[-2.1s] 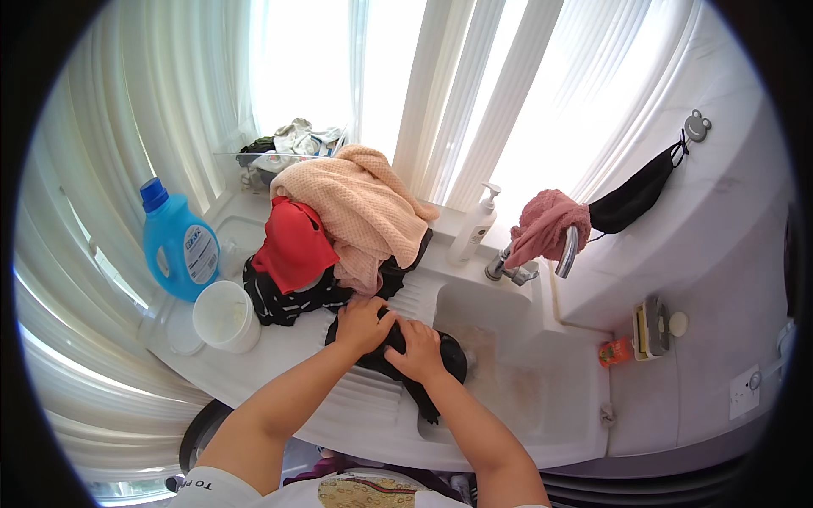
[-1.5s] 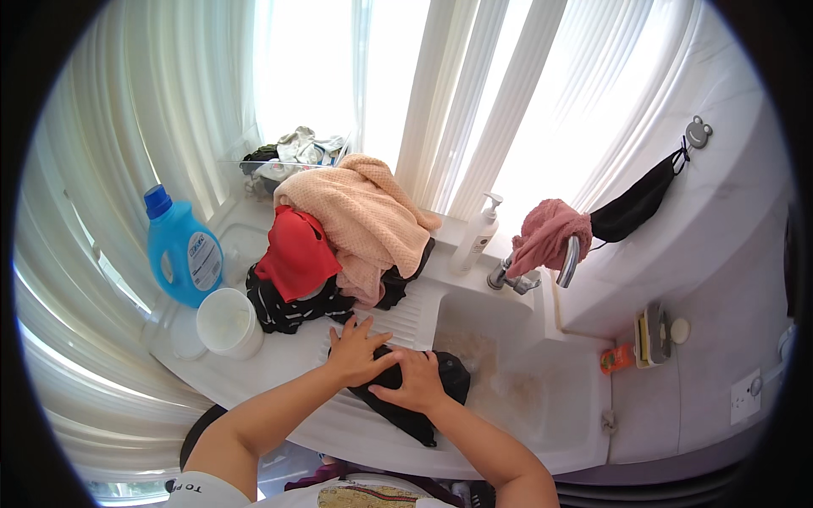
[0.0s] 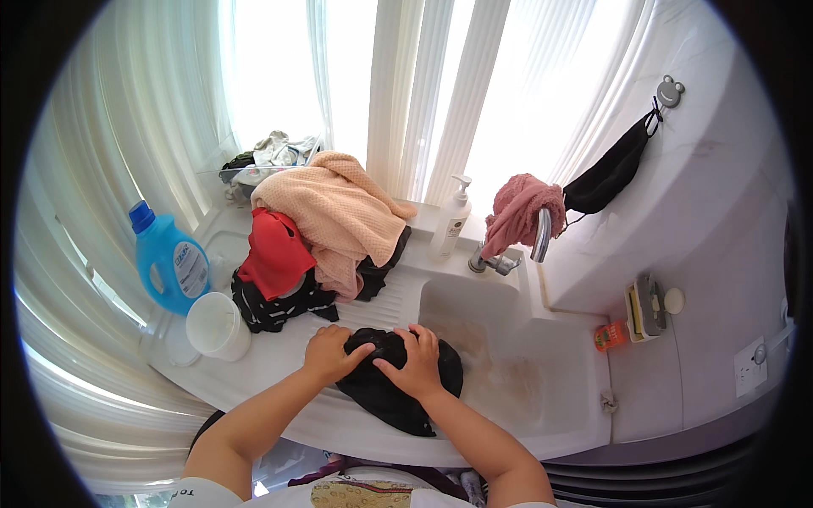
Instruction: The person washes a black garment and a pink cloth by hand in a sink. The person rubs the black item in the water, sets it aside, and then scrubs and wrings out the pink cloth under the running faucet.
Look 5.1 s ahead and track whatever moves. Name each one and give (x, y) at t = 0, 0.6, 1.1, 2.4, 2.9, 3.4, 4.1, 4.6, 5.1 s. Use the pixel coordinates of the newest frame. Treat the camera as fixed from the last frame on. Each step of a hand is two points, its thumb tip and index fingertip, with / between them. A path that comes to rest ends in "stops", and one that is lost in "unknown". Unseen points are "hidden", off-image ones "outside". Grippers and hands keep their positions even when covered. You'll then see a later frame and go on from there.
black garment: (396, 381) (475, 366) (427, 343) (384, 351) (395, 385) (400, 379) (397, 357) stops
left hand: (372, 351)/(350, 342) (469, 388)/(470, 388) (395, 337)/(404, 307) (366, 359)/(344, 358) (378, 405)/(366, 372) (368, 379)/(348, 374) (372, 323)/(361, 313) (379, 325)/(364, 311) (367, 327)/(358, 311)
right hand: (380, 353)/(405, 332) (485, 352)/(475, 336) (429, 393)/(410, 374) (401, 351)/(401, 318) (368, 424)/(381, 391) (365, 395)/(381, 386) (363, 352)/(378, 309) (363, 347)/(377, 315) (355, 357)/(372, 321)

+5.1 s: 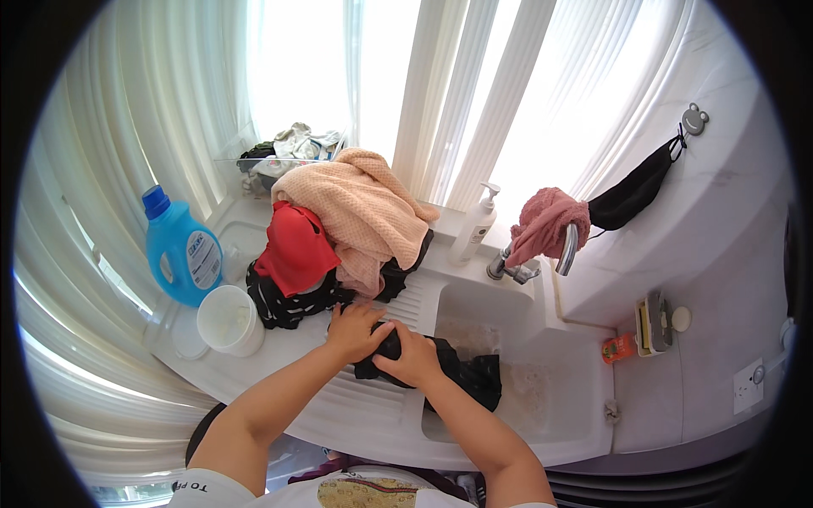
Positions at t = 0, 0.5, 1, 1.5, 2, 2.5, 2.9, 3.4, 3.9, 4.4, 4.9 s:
left hand: (388, 329)/(379, 312) (381, 343)/(373, 326) (388, 341)/(375, 322) (397, 335)/(386, 308) (394, 327)/(380, 311) (397, 322)/(385, 298) (390, 340)/(374, 332) (391, 345)/(378, 343) (391, 351)/(375, 339) (389, 356)/(372, 355) (402, 400)/(411, 364)
right hand: (374, 358)/(393, 323) (370, 370)/(391, 329) (368, 368)/(391, 322) (380, 351)/(403, 318) (378, 351)/(393, 318) (384, 349)/(409, 310) (387, 360)/(392, 333) (389, 368)/(396, 345) (385, 373)/(400, 342) (381, 388)/(391, 353) (428, 383)/(440, 355)

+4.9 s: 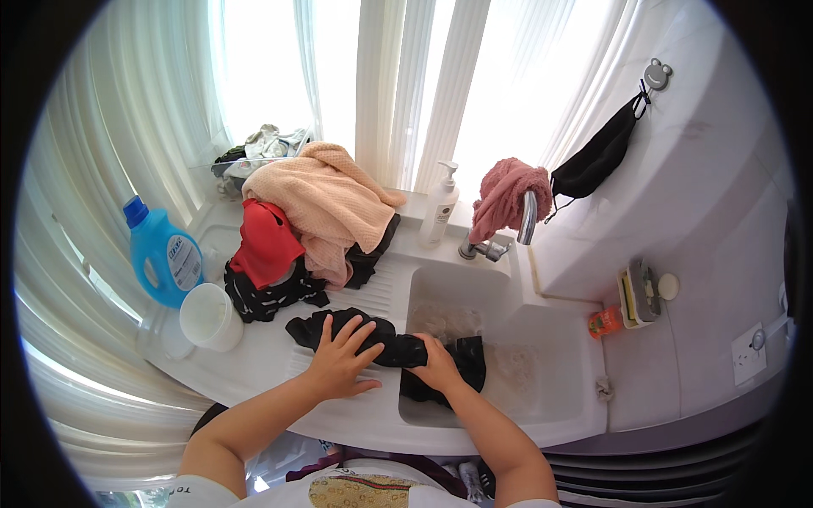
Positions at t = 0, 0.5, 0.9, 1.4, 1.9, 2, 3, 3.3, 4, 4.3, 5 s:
black garment: (396, 351) (488, 354) (507, 371) (460, 366) (456, 368) (457, 365) (464, 371) (452, 370) (480, 360) (491, 365) (382, 325)
left hand: (377, 385)/(381, 347) (482, 359)/(486, 311) (490, 368)/(496, 342) (449, 341)/(437, 320) (431, 343)/(429, 320) (432, 340)/(435, 321) (447, 303)/(434, 302) (455, 357)/(451, 336) (458, 382)/(454, 313) (472, 366)/(477, 336) (361, 342)/(359, 317)
right hand: (405, 367)/(414, 338) (510, 350)/(531, 335) (528, 350)/(537, 345) (444, 352)/(445, 328) (457, 349)/(459, 327) (464, 356)/(466, 331) (484, 337)/(469, 343) (457, 361)/(472, 337) (510, 348)/(499, 333) (526, 355)/(517, 341) (392, 306)/(416, 283)

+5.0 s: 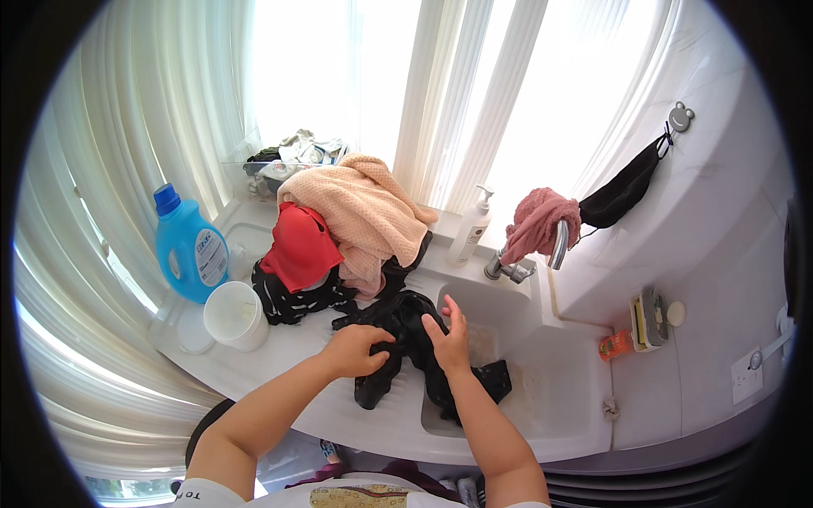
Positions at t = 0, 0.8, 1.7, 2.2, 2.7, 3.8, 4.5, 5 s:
black garment: (409, 335) (399, 356) (391, 353) (401, 356) (413, 368) (413, 383) (407, 354) (407, 354)
left hand: (387, 351)/(386, 326) (388, 341)/(376, 324) (389, 321)/(383, 311) (390, 331)/(380, 323) (384, 349)/(378, 334) (366, 369)/(370, 363) (372, 314)/(370, 306) (372, 318)/(370, 308)
right hand: (420, 317)/(442, 297) (386, 351)/(403, 323) (379, 340)/(401, 307) (383, 347)/(401, 322) (374, 379)/(385, 341) (373, 408)/(372, 375) (375, 336)/(394, 308) (366, 357)/(395, 311)

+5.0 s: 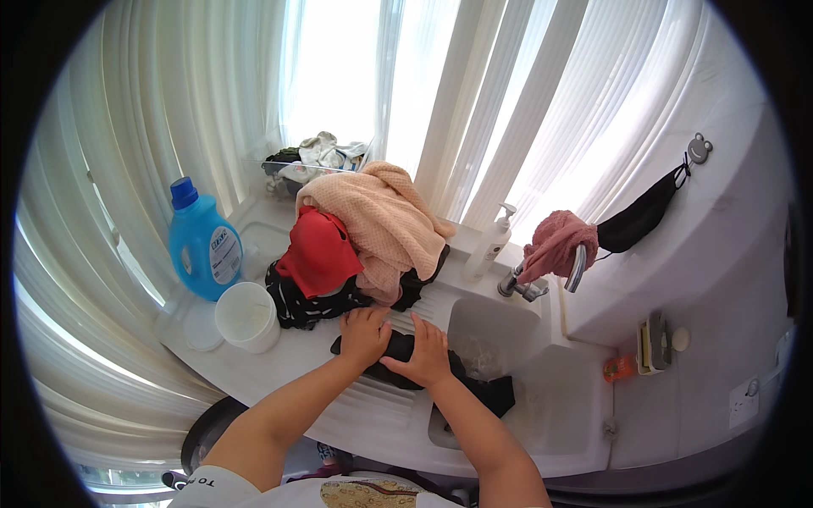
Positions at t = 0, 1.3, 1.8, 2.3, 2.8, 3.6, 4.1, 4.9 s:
black garment: (419, 368) (415, 358) (413, 396) (412, 398) (409, 399) (419, 385) (420, 374) (425, 388)
left hand: (387, 331)/(385, 321) (370, 376)/(349, 344) (394, 399)/(388, 379) (382, 404)/(367, 386) (380, 404)/(372, 387) (391, 364)/(381, 340) (389, 356)/(375, 343) (388, 362)/(378, 363)
right hand: (379, 368)/(410, 325) (437, 352)/(443, 344) (393, 413)/(404, 403) (385, 418)/(396, 400) (379, 415)/(386, 382) (379, 392)/(399, 347) (383, 383)/(401, 336) (377, 397)/(390, 360)

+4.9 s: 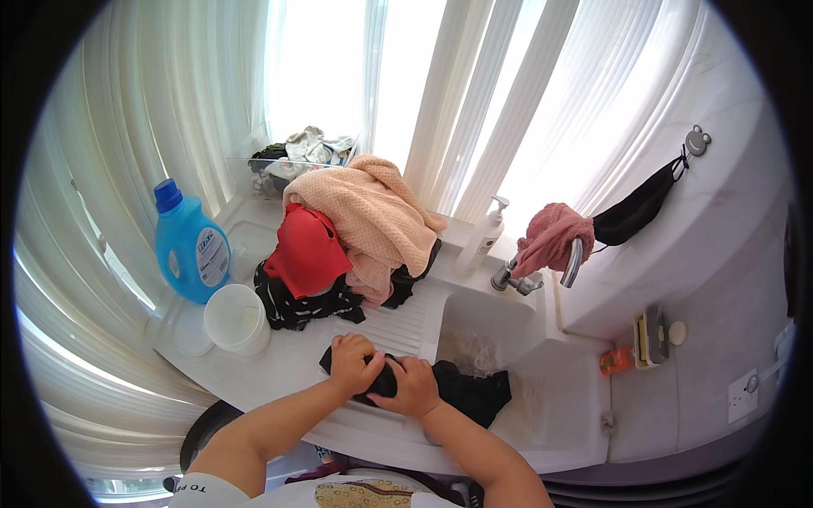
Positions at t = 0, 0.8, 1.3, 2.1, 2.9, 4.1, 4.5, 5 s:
black garment: (419, 385) (425, 397) (421, 394) (417, 378) (418, 390) (480, 381) (478, 391) (479, 388)
left hand: (380, 359)/(370, 361) (387, 394)/(379, 364) (382, 400)/(368, 380) (383, 357)/(372, 345) (389, 398)/(392, 373) (455, 360)/(442, 341) (456, 374)/(454, 346) (448, 361)/(455, 350)
right hand: (370, 395)/(382, 358) (374, 425)/(391, 375) (374, 422)/(392, 384) (366, 390)/(384, 346) (418, 399)/(419, 361) (486, 367)/(492, 346) (452, 378)/(459, 349) (477, 392)/(489, 355)

